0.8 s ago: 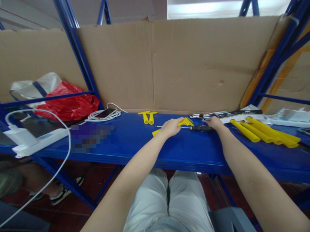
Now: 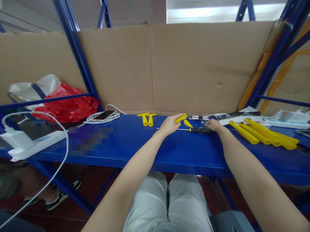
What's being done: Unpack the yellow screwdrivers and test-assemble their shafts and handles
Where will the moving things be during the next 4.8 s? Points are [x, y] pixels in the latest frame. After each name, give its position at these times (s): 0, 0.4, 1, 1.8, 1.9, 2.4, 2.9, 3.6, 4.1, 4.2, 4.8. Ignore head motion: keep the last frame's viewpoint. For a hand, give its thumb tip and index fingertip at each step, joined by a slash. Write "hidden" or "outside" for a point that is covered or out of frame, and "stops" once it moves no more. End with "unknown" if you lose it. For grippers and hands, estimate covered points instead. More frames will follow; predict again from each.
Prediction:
yellow scraper with handle: [176, 121] [168, 127] [167, 131] stops
small metal screw: hidden hidden hidden [198, 117] [191, 117] [181, 119] [180, 120] hidden hidden hidden hidden
left hand: [179, 122]/[184, 115] [176, 119]/[173, 117] [175, 124]/[174, 122] [176, 124]/[174, 123] [176, 124]/[175, 123] [178, 125]/[177, 123] [177, 125]/[177, 124] [179, 124]/[178, 122] stops
right hand: [205, 125]/[206, 128] [204, 125]/[206, 127] [206, 125]/[205, 126] [199, 116]/[197, 118] [192, 116]/[191, 117] [184, 120]/[182, 121] [183, 121]/[180, 122] [180, 120]/[182, 115] [181, 120]/[181, 113] stops

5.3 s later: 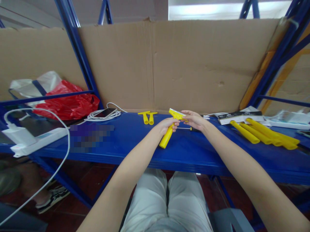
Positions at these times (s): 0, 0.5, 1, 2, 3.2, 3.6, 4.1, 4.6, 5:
yellow scraper with handle: [170, 130] [169, 130] [167, 129] [167, 129] [167, 129] [165, 130] stops
black and yellow screwdriver: [193, 128] [193, 128] [194, 129] [195, 125] [200, 114] [208, 111] [213, 108] stops
left hand: [180, 122]/[180, 120] [177, 121]/[176, 119] [174, 121]/[173, 119] [173, 121]/[172, 119] [173, 121]/[172, 119] [171, 121]/[170, 120] stops
right hand: [182, 118]/[182, 111] [182, 116]/[183, 114] [199, 132]/[200, 130] [204, 127]/[203, 125] [208, 106]/[211, 110] [219, 104]/[220, 106] [227, 102]/[227, 103] stops

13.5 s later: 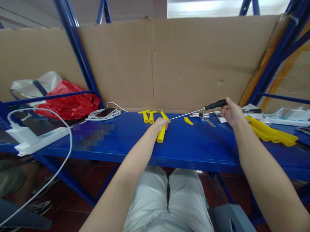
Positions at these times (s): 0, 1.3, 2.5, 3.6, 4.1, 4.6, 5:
black and yellow screwdriver: hidden hidden [208, 107] hidden [204, 111] [199, 114] [196, 118]

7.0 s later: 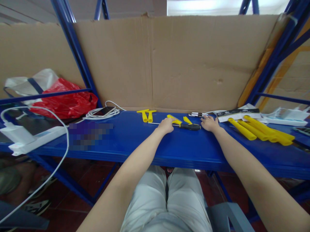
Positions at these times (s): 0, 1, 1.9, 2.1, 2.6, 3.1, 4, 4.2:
yellow scraper with handle: [170, 121] [177, 120] [179, 119] [179, 119] [179, 119] [181, 122] [180, 119] [180, 119]
left hand: [170, 127]/[176, 120] [175, 124]/[181, 117] [177, 124]/[183, 117] [177, 124]/[183, 117] [177, 124]/[184, 117] [178, 124]/[187, 120] [177, 125]/[184, 118] [177, 125]/[184, 118]
right hand: [201, 121]/[199, 119] [190, 116]/[191, 117] [185, 119]/[186, 120] [184, 118]/[186, 118] [184, 119]/[187, 116] [186, 122]/[190, 118] [185, 120]/[186, 120] [185, 119]/[186, 120]

